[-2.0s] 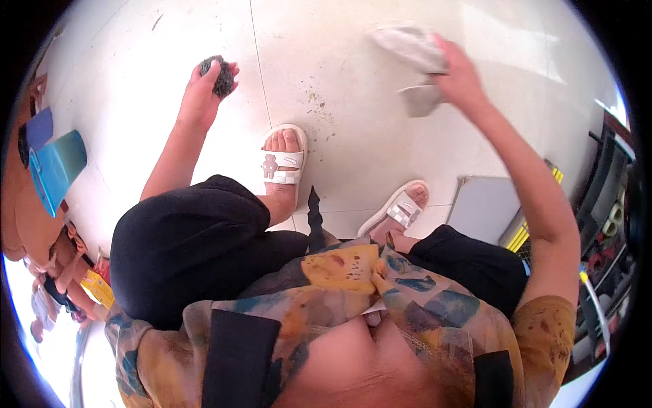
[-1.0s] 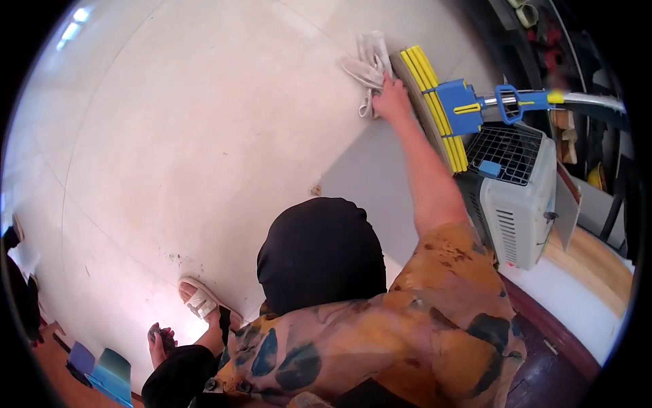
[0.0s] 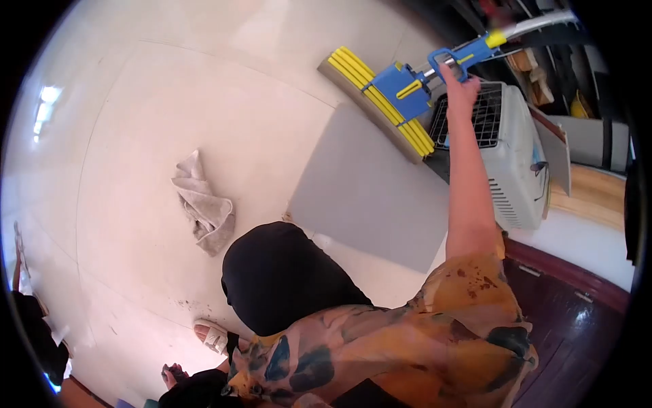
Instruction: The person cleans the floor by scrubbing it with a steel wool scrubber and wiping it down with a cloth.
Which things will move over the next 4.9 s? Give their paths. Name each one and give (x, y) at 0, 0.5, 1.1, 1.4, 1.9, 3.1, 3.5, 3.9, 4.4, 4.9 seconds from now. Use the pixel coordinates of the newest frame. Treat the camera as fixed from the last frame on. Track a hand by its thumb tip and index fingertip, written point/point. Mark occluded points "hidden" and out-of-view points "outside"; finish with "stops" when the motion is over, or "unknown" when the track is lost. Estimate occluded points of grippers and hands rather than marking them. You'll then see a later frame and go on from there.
steel wool scrubber: (175, 373) (112, 385) (94, 333) (97, 332) (104, 328) (105, 328) (108, 337) (111, 334) (123, 295) (217, 207)
beige-grey cloth: (204, 204) (204, 204) (204, 204) (204, 204) (204, 204) (204, 204) (199, 175) (404, 109) (267, 82) (398, 97)
blue and yellow sponge mop: (446, 65) (448, 70) (478, 126) (477, 166) (485, 189) stops
left hand: (161, 368)/(161, 362) (100, 379)/(97, 370) (86, 327)/(82, 312) (90, 326)/(87, 312) (97, 320)/(94, 306) (101, 323)/(96, 307) (103, 330)/(98, 318) (107, 327)/(103, 315) (122, 286)/(119, 277) (223, 211)/(216, 201)
right hand: (442, 65)/(459, 68) (456, 44)/(463, 55) (497, 94)/(502, 93) (494, 139)/(501, 139) (499, 170)/(504, 171) (243, 236)/(225, 203) (214, 191)/(205, 187) (408, 103)/(422, 100) (262, 98)/(265, 94) (404, 101)/(411, 95)

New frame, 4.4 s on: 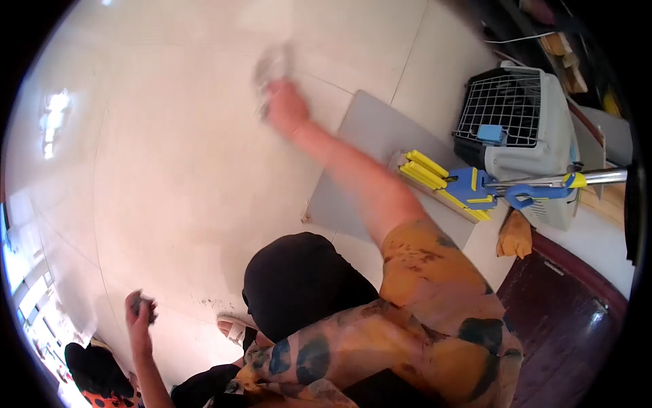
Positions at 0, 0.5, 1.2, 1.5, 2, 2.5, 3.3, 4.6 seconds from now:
steel wool scrubber: (145, 309) (231, 213) (228, 282) (210, 310) (193, 377) (230, 373) (221, 381) (204, 374)
beige-grey cloth: (273, 73) (425, 79) (207, 257) (309, 95) (194, 271) (180, 265) (228, 284) (188, 357)
left hand: (143, 302)/(140, 292) (238, 217)/(230, 207) (236, 286)/(232, 277) (218, 312)/(214, 307) (198, 375)/(196, 373) (225, 369)/(227, 368) (214, 379)/(219, 379) (203, 370)/(200, 375)
right hand: (267, 94)/(271, 88) (431, 85)/(439, 78) (230, 258)/(226, 258) (332, 100)/(322, 78) (204, 278)/(187, 267) (194, 273)/(183, 267) (244, 301)/(219, 285) (190, 352)/(180, 357)

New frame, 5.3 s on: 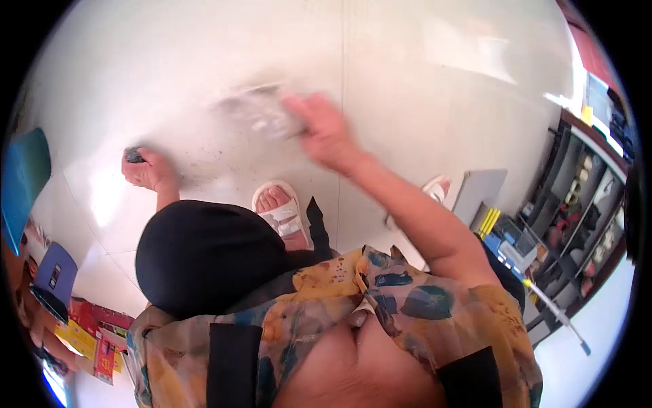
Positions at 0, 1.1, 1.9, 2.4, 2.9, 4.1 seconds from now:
steel wool scrubber: (134, 156) (118, 212) stops
beige-grey cloth: (261, 110) (140, 139) (111, 28) outside hidden (237, 2)
left hand: (142, 147)/(127, 152) (121, 207)/(113, 213) (121, 202)/(109, 208) stops
right hand: (302, 129)/(287, 99) (162, 140)/(148, 116) (131, 34)/(113, 32) outside unknown

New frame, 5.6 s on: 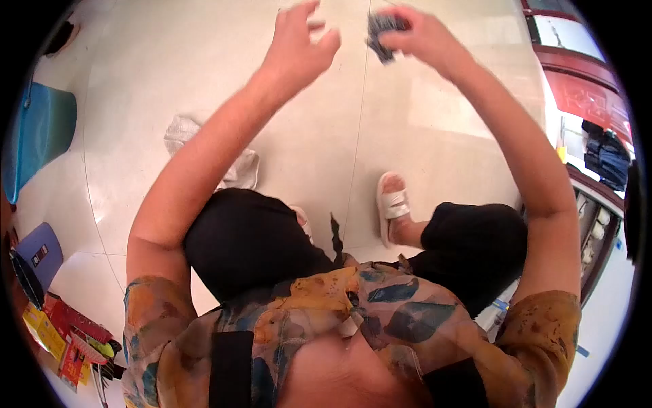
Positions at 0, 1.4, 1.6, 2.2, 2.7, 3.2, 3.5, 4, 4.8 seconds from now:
steel wool scrubber: (385, 34) (336, 70) (333, 52) (317, 73) (277, 6) (277, 2) outside (272, 29) (246, 42)
left hand: (332, 31)/(316, 3) (276, 140)/(245, 114) (279, 139)/(244, 114) stops
right hand: (383, 40)/(380, 24) (342, 73)/(345, 69) (338, 57)/(339, 53) (325, 78)/(325, 71) (281, 10)/(282, 4) (280, 6)/(282, 1) (277, 1)/outside (277, 29)/(276, 25) (251, 38)/(253, 37)

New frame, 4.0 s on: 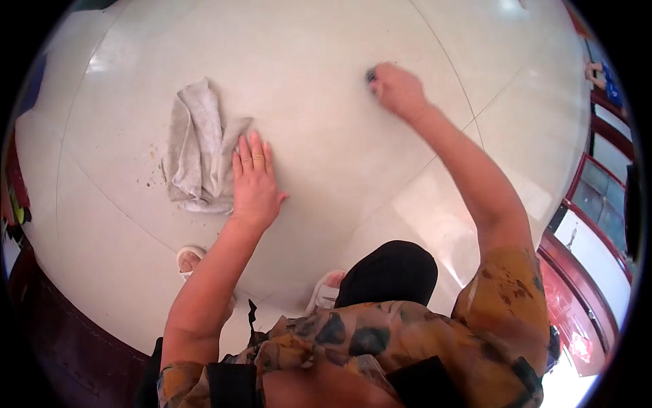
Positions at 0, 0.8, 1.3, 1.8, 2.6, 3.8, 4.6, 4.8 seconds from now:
steel wool scrubber: (372, 76) (338, 68) (305, 154) (459, 204) (414, 236) (436, 257) (429, 258) (392, 244)
right hand: (375, 82)/(378, 76) (346, 69)/(348, 69) (313, 163)/(315, 156) (454, 206)/(458, 209) (420, 241)/(417, 239) (432, 263)/(431, 262) (423, 259)/(427, 261) (391, 251)/(395, 249)

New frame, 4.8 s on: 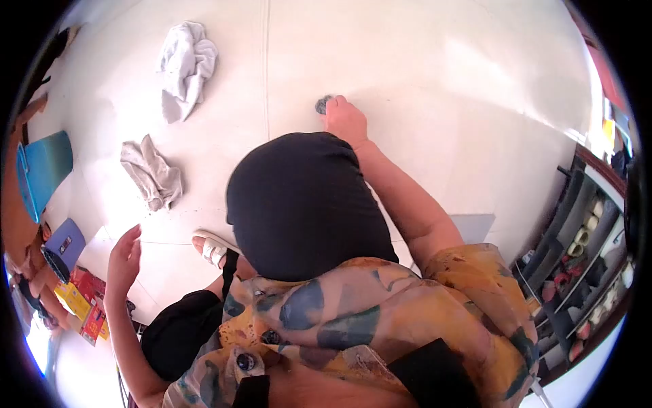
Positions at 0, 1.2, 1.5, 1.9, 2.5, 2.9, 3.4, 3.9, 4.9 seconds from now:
steel wool scrubber: (324, 105) (317, 102) (316, 101) (436, 61) (438, 71) (423, 46) (472, 21) (415, 69) (250, 179)
beige-grey cloth: (152, 174) (51, 124) hidden hidden hidden hidden hidden hidden hidden
white cloth: (187, 69) (187, 69) (187, 69) (187, 69) (187, 69) (190, 85) (162, 140) (137, 124) (225, 59)
left hand: (137, 242)/(138, 227) (118, 170)/(110, 165) unknown
right hand: (331, 112)/(337, 107) (284, 135)/(286, 122) (313, 111)/(324, 101) (431, 62)/(443, 56) (426, 82)/(431, 79) (421, 57)/(428, 53) (466, 23)/(468, 21) (415, 78)/(420, 72) (319, 182)/(322, 133)

